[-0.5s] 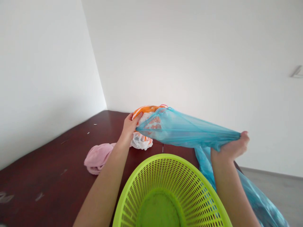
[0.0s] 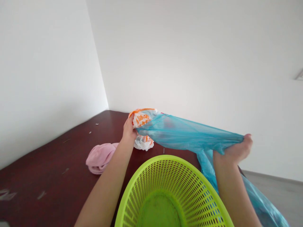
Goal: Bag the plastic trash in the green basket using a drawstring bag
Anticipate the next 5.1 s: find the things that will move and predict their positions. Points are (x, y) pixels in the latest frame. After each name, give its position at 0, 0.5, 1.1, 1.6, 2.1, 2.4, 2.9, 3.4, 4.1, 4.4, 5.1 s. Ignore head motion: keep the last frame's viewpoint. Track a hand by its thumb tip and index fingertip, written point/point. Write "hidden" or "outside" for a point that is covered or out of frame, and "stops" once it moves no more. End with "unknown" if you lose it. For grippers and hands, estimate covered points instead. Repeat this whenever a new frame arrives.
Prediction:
blue drawstring bag: (187, 133) (169, 136) (173, 138) (169, 140) (171, 149) (175, 148) (168, 145) (164, 149) (170, 146) (178, 145) (193, 149)
orange and white plastic bag: (147, 122) (159, 120) (152, 115) (150, 113) (173, 122) (173, 122) (155, 112) (153, 125) (153, 125) (155, 128) (159, 131)
left hand: (135, 112)/(136, 114) (146, 110)/(151, 112) (137, 107)/(138, 109) (132, 109)/(131, 105) (166, 135)/(157, 111) (164, 130)/(162, 114) (150, 120)/(150, 110) (147, 129)/(151, 121) (160, 125)/(158, 124) (159, 140)/(157, 127) (157, 139)/(158, 132)
right hand: (245, 133)/(238, 136) (174, 137)/(183, 120) (188, 126)/(188, 129) (184, 129)/(191, 118) (183, 131)/(187, 120) (190, 131)/(188, 132) (182, 138)/(181, 142) (176, 145)/(176, 149) (184, 136)/(183, 138) (197, 131)/(197, 131) (217, 134)/(223, 136)

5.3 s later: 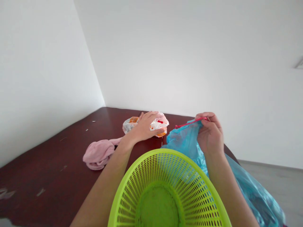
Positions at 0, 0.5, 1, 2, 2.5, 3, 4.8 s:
blue drawstring bag: (185, 141) (170, 136) (162, 138) (179, 132) (178, 131) (165, 139) outside
left hand: (163, 131)/(163, 117) (162, 116)/(164, 119) (152, 119)/(150, 118) (175, 149)/(177, 125) (169, 140)/(168, 138) unknown
right hand: (201, 121)/(203, 118) (169, 135)/(182, 116) (185, 148)/(182, 144) (182, 119)/(184, 120) (188, 119)/(195, 106) (178, 139)/(178, 139) outside

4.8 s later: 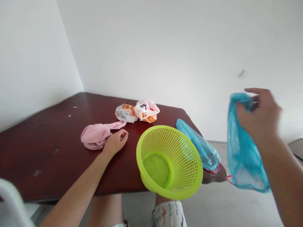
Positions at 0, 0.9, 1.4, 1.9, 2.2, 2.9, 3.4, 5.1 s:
blue drawstring bag: (245, 148) hidden hidden (191, 144) (193, 143) (197, 148) (197, 148) (198, 123)
green plastic basket: (167, 162) (167, 162) (167, 162) (167, 162) (167, 162) (167, 162) (164, 159) (155, 147)

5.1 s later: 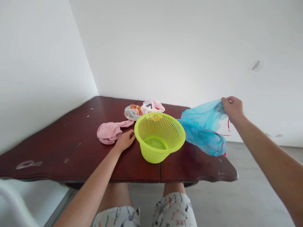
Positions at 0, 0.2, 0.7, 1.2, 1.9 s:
blue drawstring bag: (203, 120) (207, 119) (228, 117) (205, 174) (200, 141)
left hand: (135, 137)/(136, 136) (135, 137)/(136, 136) (120, 126)/(122, 125) (198, 123)/(192, 132) (192, 105)/(189, 105)

